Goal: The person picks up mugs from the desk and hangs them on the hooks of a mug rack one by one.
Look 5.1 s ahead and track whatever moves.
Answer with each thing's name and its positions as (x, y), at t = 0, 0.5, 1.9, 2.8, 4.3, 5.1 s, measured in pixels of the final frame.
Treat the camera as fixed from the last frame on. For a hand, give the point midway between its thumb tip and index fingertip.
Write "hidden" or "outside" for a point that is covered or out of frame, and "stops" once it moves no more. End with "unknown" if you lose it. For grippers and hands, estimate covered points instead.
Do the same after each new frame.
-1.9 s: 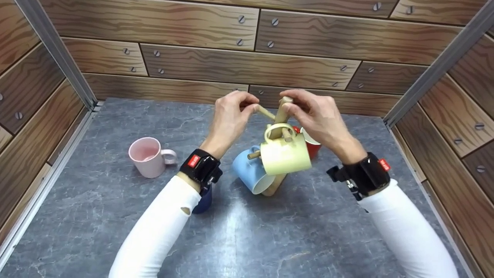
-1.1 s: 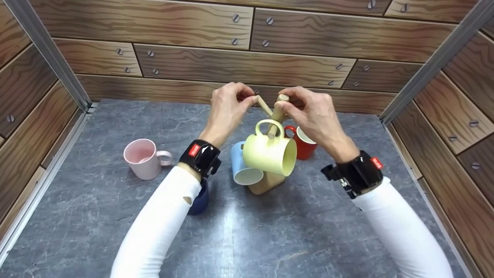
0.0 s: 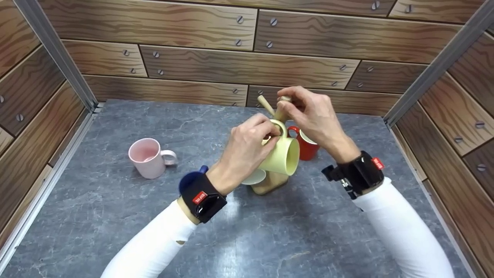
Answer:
red mug: (308, 146) (308, 146) (308, 146) (308, 146) (304, 144) (310, 159)
yellow mug: (279, 155) (274, 154) (247, 144) stops
light blue mug: (254, 177) (250, 172) (229, 156) stops
left hand: (285, 140) (276, 137) (241, 124) (208, 155) (212, 162) (229, 174)
right hand: (286, 105) (286, 105) (299, 97) (315, 129) (315, 137) (323, 151)

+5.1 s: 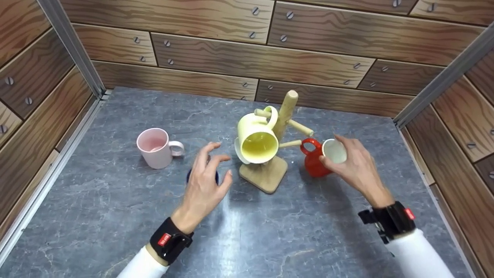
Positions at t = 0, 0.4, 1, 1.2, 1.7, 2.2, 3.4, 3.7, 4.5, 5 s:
red mug: (324, 158) (317, 168) (304, 177) (302, 179) (296, 181) (288, 183) (276, 174) (274, 174) (271, 174) (268, 175)
left hand: (237, 169) (246, 177) (262, 186) (266, 189) (281, 193) (281, 195) (271, 181) (268, 179) (264, 178) (261, 179)
right hand: (333, 150) (325, 160) (315, 168) (312, 169) (306, 172) (300, 172) (292, 165) (291, 164) (290, 169) (290, 169)

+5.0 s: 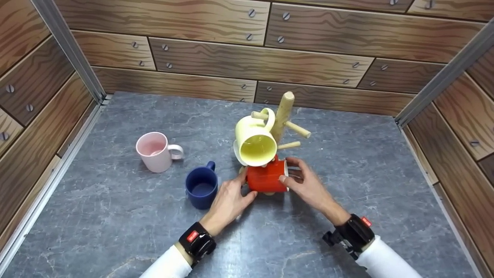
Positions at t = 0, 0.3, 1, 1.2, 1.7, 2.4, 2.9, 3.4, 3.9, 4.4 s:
wooden mug rack: (276, 135) (276, 135) (276, 135) (276, 135) (276, 135) (276, 135) (276, 135) (273, 135) (267, 133) (266, 133)
red mug: (267, 177) (265, 177) (265, 178) (265, 178) (265, 178) (265, 178) (265, 178) (260, 175) (247, 168) (246, 166)
yellow mug: (256, 141) (256, 141) (256, 141) (256, 141) (256, 141) (256, 141) (256, 141) (253, 139) (243, 126) (243, 122)
left hand: (260, 181) (258, 181) (255, 182) (255, 181) (248, 174) (259, 115) (265, 119) (262, 111) (257, 103) (261, 100)
right hand: (289, 170) (291, 171) (306, 163) (308, 158) (311, 149) (300, 147) (300, 146) (299, 149) (292, 156) (289, 161)

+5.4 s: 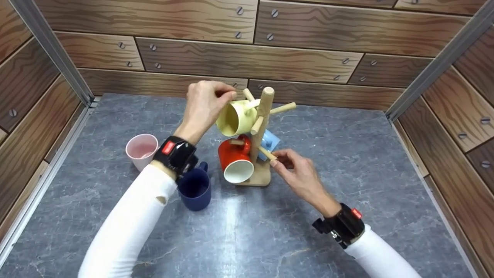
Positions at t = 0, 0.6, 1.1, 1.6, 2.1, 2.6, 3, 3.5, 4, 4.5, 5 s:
dark blue mug: (194, 189) (194, 189) (194, 189) (197, 187) (198, 187) (203, 185) (213, 185) (232, 192) (253, 201) (260, 205) (269, 201)
left hand: (244, 97) (209, 134) (215, 171) (212, 183) (212, 186) (217, 184) (230, 184) (249, 194) (267, 205) (278, 213) (278, 209)
right hand: (279, 162) (283, 158) (285, 157) (288, 157) (296, 155) (300, 153) (291, 158) (269, 172) (270, 176) (278, 182) (286, 183)

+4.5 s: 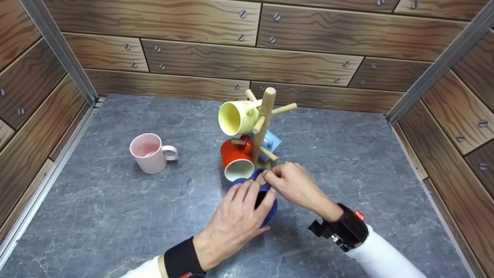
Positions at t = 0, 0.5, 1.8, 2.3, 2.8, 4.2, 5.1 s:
dark blue mug: (261, 202) (270, 199) (282, 176) (280, 172) (275, 168) (270, 167) (270, 167)
left hand: (278, 212) (279, 208) (273, 196) (272, 191) (268, 187) (251, 185) (256, 146)
right hand: (279, 181) (286, 182) (288, 162) (281, 155) (276, 153) (285, 143) (299, 123)

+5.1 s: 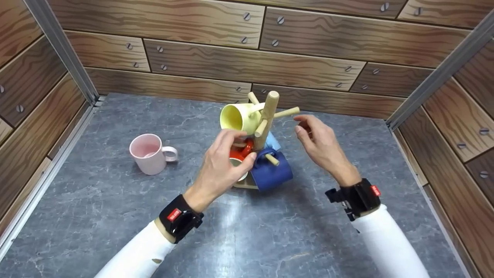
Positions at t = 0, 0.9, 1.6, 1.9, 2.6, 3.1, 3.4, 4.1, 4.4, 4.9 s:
wooden mug rack: (262, 135) (262, 134) (256, 130) (255, 128) stops
red mug: (240, 156) (242, 171) (236, 146) (234, 140) (235, 136) stops
dark blue mug: (271, 171) (271, 170) (256, 168) (250, 165) stops
yellow mug: (240, 119) (237, 116) (246, 105) (250, 102) stops
left hand: (258, 150) (271, 138) (252, 122) (247, 113) (245, 109) (228, 124) (200, 133) (170, 146) (168, 146) (162, 145)
right hand: (301, 127) (300, 113) (295, 115) (292, 117) (290, 117) (299, 115) (302, 119) (302, 123) stops

